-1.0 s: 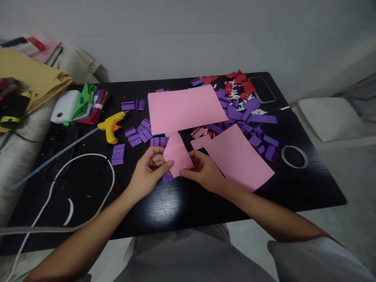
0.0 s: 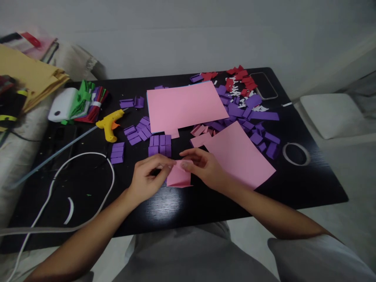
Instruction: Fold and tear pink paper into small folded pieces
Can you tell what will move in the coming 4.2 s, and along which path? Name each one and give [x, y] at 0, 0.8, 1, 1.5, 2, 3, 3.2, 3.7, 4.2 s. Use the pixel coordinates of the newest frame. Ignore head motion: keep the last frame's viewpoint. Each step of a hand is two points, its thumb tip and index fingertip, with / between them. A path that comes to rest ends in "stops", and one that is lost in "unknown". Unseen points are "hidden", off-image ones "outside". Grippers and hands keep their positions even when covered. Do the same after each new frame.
small creased pink paper: [179, 174] [178, 173] [179, 175] [175, 162] [179, 157] [177, 161] stops
left hand: [170, 165]/[174, 165] [171, 161]/[172, 164] [175, 164]/[174, 166] [166, 153]/[165, 157] [177, 161]/[171, 166] [177, 164]/[174, 158] [177, 164]/[174, 159] [176, 164]/[176, 161] [171, 164]/[174, 165]
right hand: [181, 163]/[181, 156] [182, 161]/[182, 162] [181, 162]/[182, 163] [178, 198]/[176, 149] [182, 164]/[188, 150] [181, 167]/[190, 149] [180, 168]/[184, 151] [182, 165]/[183, 160] [190, 161]/[185, 160]

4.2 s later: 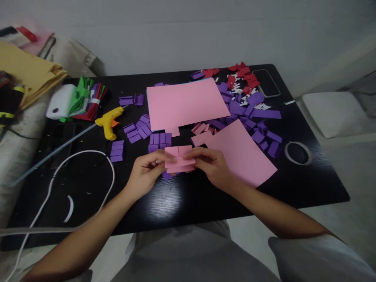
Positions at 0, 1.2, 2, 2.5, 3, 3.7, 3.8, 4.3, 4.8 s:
right hand: [190, 159]/[185, 158] [180, 165]/[180, 160] [181, 164]/[182, 159] [181, 163]/[181, 162] [182, 164]/[180, 159] [182, 163]/[182, 162] [181, 164]/[181, 161] [180, 164]/[182, 162] [179, 167]/[181, 164]

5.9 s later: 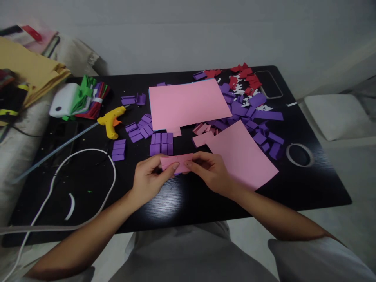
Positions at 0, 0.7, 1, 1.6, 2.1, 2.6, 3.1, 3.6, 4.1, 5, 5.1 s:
small creased pink paper: [177, 163] [179, 159] [180, 159] [186, 160] [186, 160] [187, 158] [183, 156] [180, 156] [178, 154] stops
left hand: [176, 164]/[174, 167] [173, 160]/[174, 161] [175, 162]/[176, 162] [179, 164]/[180, 163] [176, 162]/[178, 164] [178, 162]/[178, 163] [170, 157]/[172, 156] [167, 156]/[170, 155] [165, 158]/[169, 148] [168, 152]/[166, 155] [169, 153]/[168, 154]
right hand: [184, 164]/[184, 165] [185, 161]/[188, 160] [183, 164]/[186, 160] [184, 161]/[183, 158] [184, 161]/[184, 160] [183, 160]/[185, 158] [187, 161]/[188, 158] [183, 173]/[186, 146] [191, 159]/[188, 148] [189, 155]/[190, 153] [187, 158]/[190, 152]

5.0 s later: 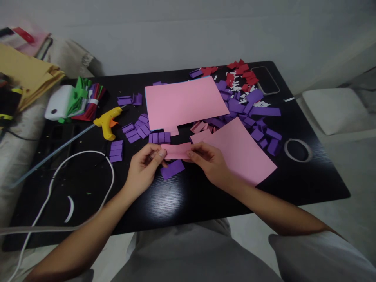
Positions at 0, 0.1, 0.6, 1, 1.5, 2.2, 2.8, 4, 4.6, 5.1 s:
small creased pink paper: [176, 151] [177, 151] [171, 148] [166, 150] [166, 148] [163, 149] [168, 152] [175, 167] [177, 186] [177, 181]
left hand: [165, 151]/[164, 155] [166, 152]/[166, 154] [159, 148]/[157, 149] [151, 143]/[148, 147] [152, 143]/[148, 145] [166, 154]/[149, 146] [165, 155]/[152, 133] [167, 161]/[172, 156] [164, 167]/[178, 163] [168, 166]/[172, 168]
right hand: [187, 154]/[188, 152] [185, 157]/[188, 151] [182, 164]/[186, 142] [179, 165]/[179, 150] [178, 168]/[178, 155] [180, 162]/[185, 145] [186, 155]/[190, 141] [182, 160]/[180, 153] [178, 172]/[173, 160] [182, 168]/[178, 156]

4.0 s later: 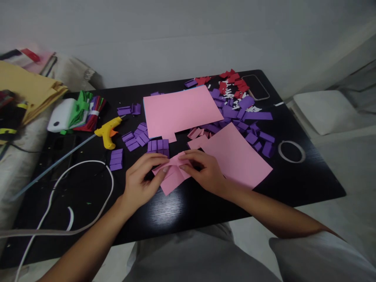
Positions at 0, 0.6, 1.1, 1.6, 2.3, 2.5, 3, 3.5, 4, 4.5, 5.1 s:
small creased pink paper: [174, 173] [176, 192] [176, 186] [176, 185] [181, 189] [182, 186] [183, 190] [181, 188] [181, 188] [182, 188] [185, 187]
left hand: [166, 167]/[170, 162] [163, 173]/[177, 169] [167, 172]/[171, 174] [165, 168]/[168, 173] [167, 177]/[177, 178] [167, 176]/[174, 177] [169, 175]/[173, 169] [173, 177]/[172, 181] [174, 178]/[173, 180] [176, 172]/[173, 181] [173, 174]/[174, 173]
right hand: [181, 166]/[178, 159] [177, 178]/[172, 166] [180, 173]/[176, 162] [180, 171]/[179, 170] [176, 179]/[172, 171] [176, 177]/[172, 170] [178, 178]/[178, 174] [180, 176]/[178, 176] [180, 174]/[178, 176] [184, 172]/[177, 175] [180, 175]/[181, 162]

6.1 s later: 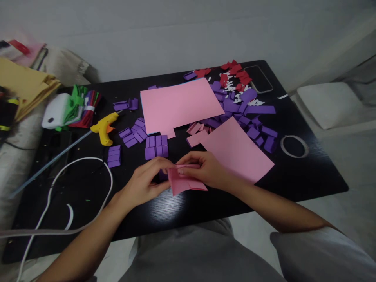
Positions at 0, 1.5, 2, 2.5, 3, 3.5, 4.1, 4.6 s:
left hand: [174, 180]/[175, 170] [173, 179]/[177, 170] [178, 184]/[183, 173] [176, 181]/[182, 170] [165, 167]/[171, 159] [169, 175]/[178, 159] [174, 173]/[176, 167] [176, 180]/[179, 156]
right hand: [177, 173]/[176, 166] [178, 173]/[175, 166] [176, 181]/[175, 171] [178, 178]/[175, 167] [180, 165]/[179, 160] [178, 169]/[180, 162] [178, 169]/[181, 161] [179, 167]/[184, 163]

